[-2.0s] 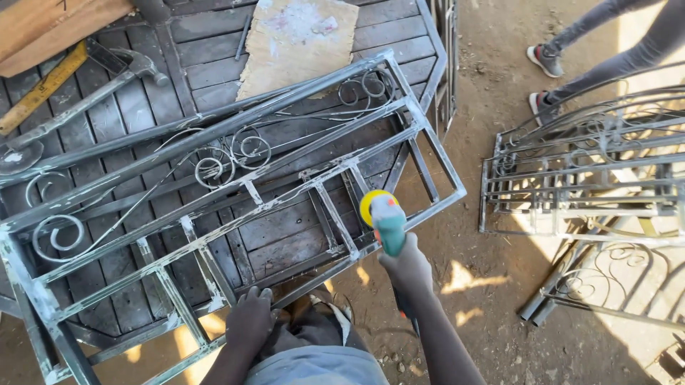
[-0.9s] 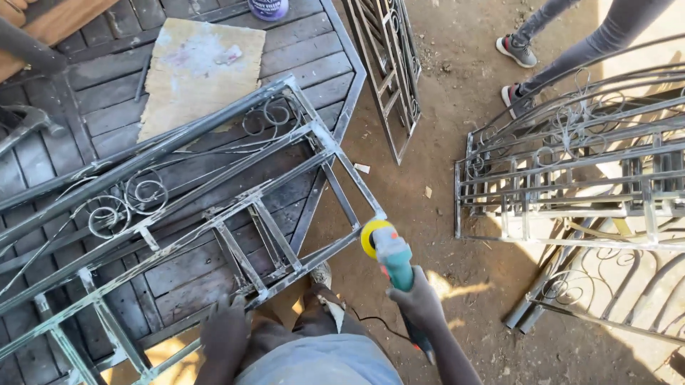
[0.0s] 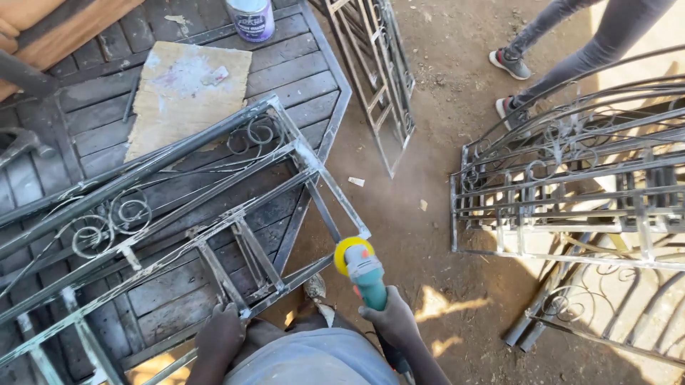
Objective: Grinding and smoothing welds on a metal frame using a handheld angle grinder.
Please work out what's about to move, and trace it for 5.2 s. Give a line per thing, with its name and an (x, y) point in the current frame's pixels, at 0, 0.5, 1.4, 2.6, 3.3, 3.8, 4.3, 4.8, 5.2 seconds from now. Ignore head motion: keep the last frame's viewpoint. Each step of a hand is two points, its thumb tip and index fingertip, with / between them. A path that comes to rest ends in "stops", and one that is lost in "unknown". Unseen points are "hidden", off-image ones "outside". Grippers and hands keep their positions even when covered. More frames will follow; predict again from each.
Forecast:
teal angle grinder with yellow disc: (370, 287) (374, 279) (356, 297) (291, 329) (278, 360) (280, 354) (285, 347) outside outside
metal frame with scrollwork: (137, 259) (138, 259) (114, 275) (79, 305) (81, 305) (94, 296) (91, 298) (98, 295) (77, 313)
left hand: (243, 319)/(235, 321) (243, 320)/(235, 319) (143, 381)/outside outside outside outside outside outside outside
right hand: (360, 307)/(379, 300) (364, 297)/(382, 292) (344, 319)/(362, 312) (283, 355)/(303, 342) outside/(288, 374) (266, 383)/(288, 370) (274, 376)/(296, 363) outside outside

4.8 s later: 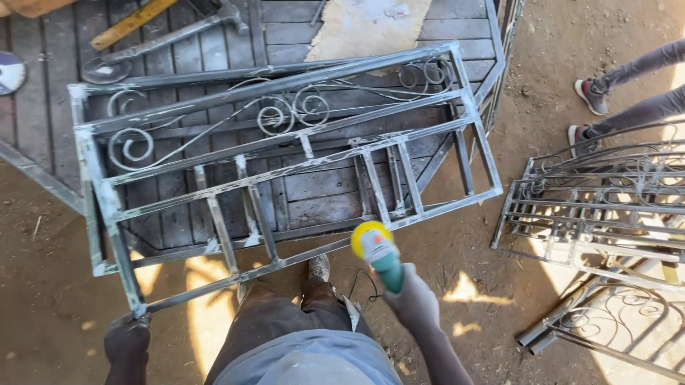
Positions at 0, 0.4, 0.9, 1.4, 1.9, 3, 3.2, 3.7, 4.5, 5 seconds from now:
teal angle grinder with yellow disc: (391, 273) (347, 291) (234, 341) (147, 339) (120, 237) (90, 165) (85, 163) (69, 166) (296, 163) (154, 223)
metal frame with scrollwork: (287, 166) (278, 173) (273, 174) (273, 174) (273, 174) (256, 159) (257, 157) (253, 160) (252, 159) (270, 159)
left hand: (150, 314)/(139, 314) (137, 320)/(146, 312) (86, 348)/(98, 339) outside outside (136, 302)/(138, 305) (137, 301)/(138, 305) (135, 301)/(132, 307) (143, 300)/(144, 302) (148, 301)/(149, 307)
right hand: (384, 292)/(399, 281) (337, 313)/(356, 302) (211, 359)/(245, 352) (148, 367)/(164, 337) (130, 262)/(137, 236) (83, 190)/(103, 170) (73, 186)/(99, 167) (62, 191)/(86, 169) (278, 176)/(302, 173) (154, 247)/(169, 229)

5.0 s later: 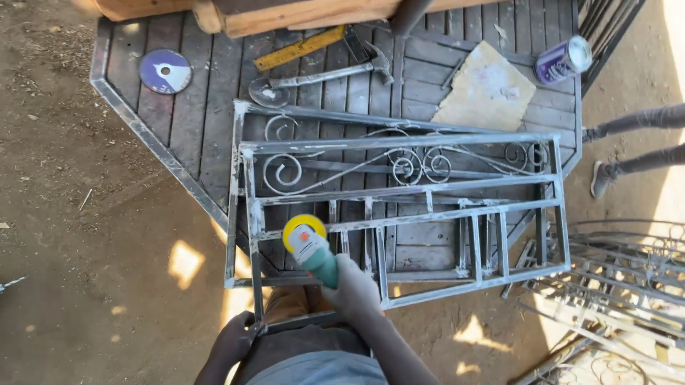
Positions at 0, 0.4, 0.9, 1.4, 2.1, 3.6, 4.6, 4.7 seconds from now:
teal angle grinder with yellow disc: (322, 265) (455, 257) (403, 294) (418, 329) (457, 338) (593, 222) (600, 217) (596, 214)
metal frame with scrollwork: (409, 217) (409, 218) (413, 222) (423, 222) (442, 229) (462, 220) (461, 211) (473, 212)
left hand: (262, 324)/(258, 329) (263, 323)/(254, 333) (264, 324)/(255, 345) (266, 322)/(248, 340) (277, 313)/(264, 325) (411, 309)/(405, 308) (470, 217)/(455, 214) (471, 217)/(454, 214)
right hand: (323, 289)/(335, 273) (436, 269)/(453, 265) (396, 317)/(409, 302) (412, 351)/(426, 343) (455, 359)/(466, 349) (580, 225)/(592, 233) (587, 225)/(601, 225) (588, 223)/(601, 221)

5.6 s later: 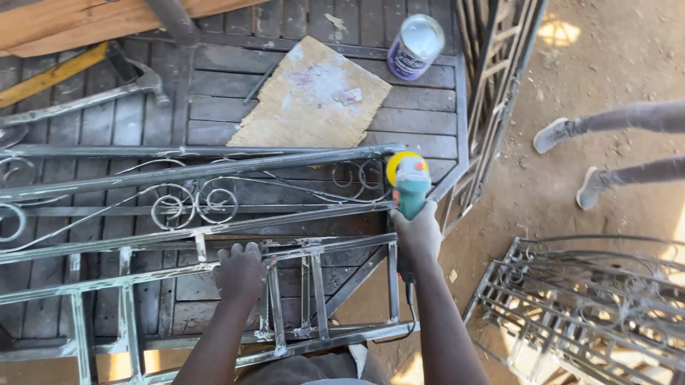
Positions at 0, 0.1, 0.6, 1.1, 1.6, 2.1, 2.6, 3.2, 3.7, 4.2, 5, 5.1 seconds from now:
teal angle grinder with yellow disc: (411, 201) (409, 200) (394, 192) (324, 180) (436, 262) outside outside outside outside outside outside outside
metal frame with scrollwork: (187, 262) (188, 267) (189, 267) (192, 266) (193, 268) (193, 268) (179, 260) (157, 365) (215, 298) (188, 308) (163, 334) (171, 323)
left hand: (265, 264)/(253, 259) (266, 265)/(254, 261) (267, 264)/(254, 261) (266, 264)/(253, 266) (264, 263)/(251, 267) (272, 263)/(251, 268) (254, 353)/(259, 344) outside/(34, 347) (147, 288)/(65, 259) (142, 314)/(56, 272) (144, 322)/(51, 281) (146, 316)/(71, 255)
right hand: (391, 213)/(416, 207) (393, 213)/(417, 205) (380, 207)/(403, 198) (325, 205)/(343, 188) (409, 268)/(435, 256) outside outside outside outside outside outside outside

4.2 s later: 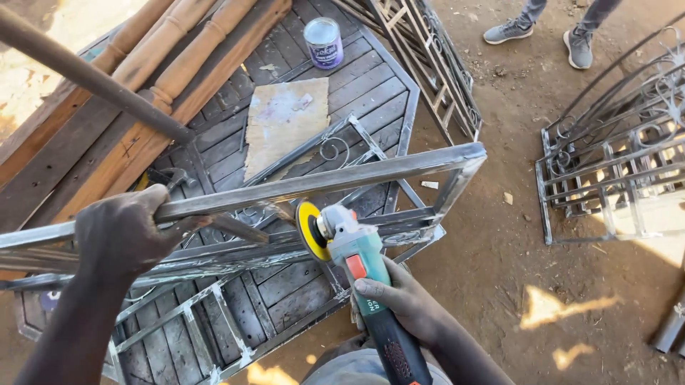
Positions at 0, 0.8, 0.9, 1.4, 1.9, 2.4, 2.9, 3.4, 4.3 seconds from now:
teal angle grinder with yellow disc: (367, 278) (354, 303) (360, 305) (500, 358) (513, 278) (570, 256) (571, 240) (615, 222) (518, 260)
metal frame with scrollwork: (236, 225) (226, 240) (230, 237) (256, 232) (311, 238) (312, 225) (307, 223) (315, 223) (360, 204)
left hand: (204, 223)/(153, 226) (206, 222)/(151, 226) (206, 220)/(156, 214) (235, 217)/(218, 187) (361, 163)/(338, 215) (354, 174)/(337, 225) (348, 177)/(342, 228) (360, 182)/(353, 230) (332, 174)/(334, 221)
right hand: (357, 286)/(350, 274) (344, 306)/(337, 287) (348, 316)/(343, 292) (498, 359)/(478, 357) (515, 270)/(496, 274) (576, 266)/(544, 256) (589, 259)/(537, 238) (676, 259)/(569, 208) (514, 261)/(499, 262)

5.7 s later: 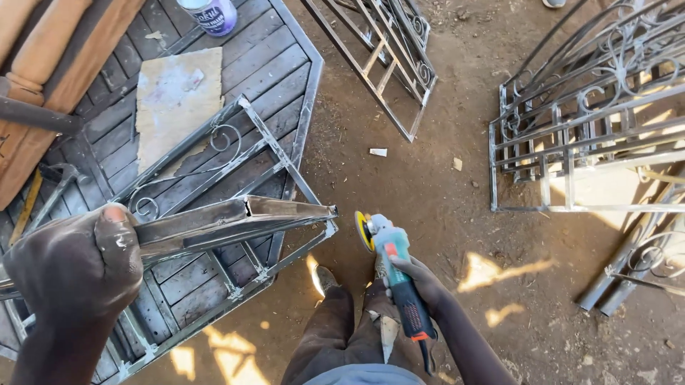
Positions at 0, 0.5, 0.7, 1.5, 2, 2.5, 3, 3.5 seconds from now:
teal angle grinder with yellow disc: (397, 267) (372, 246) (374, 242) (381, 254) (376, 251) (377, 247) stops
metal frame with scrollwork: (177, 233) (184, 244) (187, 233) (182, 234) (187, 251) (184, 243) (186, 233) (182, 229)
left hand: (96, 216)/(121, 255) (102, 228)/(129, 266) (101, 220)/(131, 248) (96, 219)/(123, 265) (98, 239)/(134, 264) (99, 228)/(109, 254) (97, 217)/(94, 225) (86, 210)/(90, 220)
right hand: (391, 260)/(388, 267) (358, 245)/(365, 243) (362, 243)/(365, 239) (371, 255)/(371, 253) (366, 246)/(367, 248) (365, 248)/(367, 244) (366, 250)/(367, 244) (366, 247)/(368, 239)

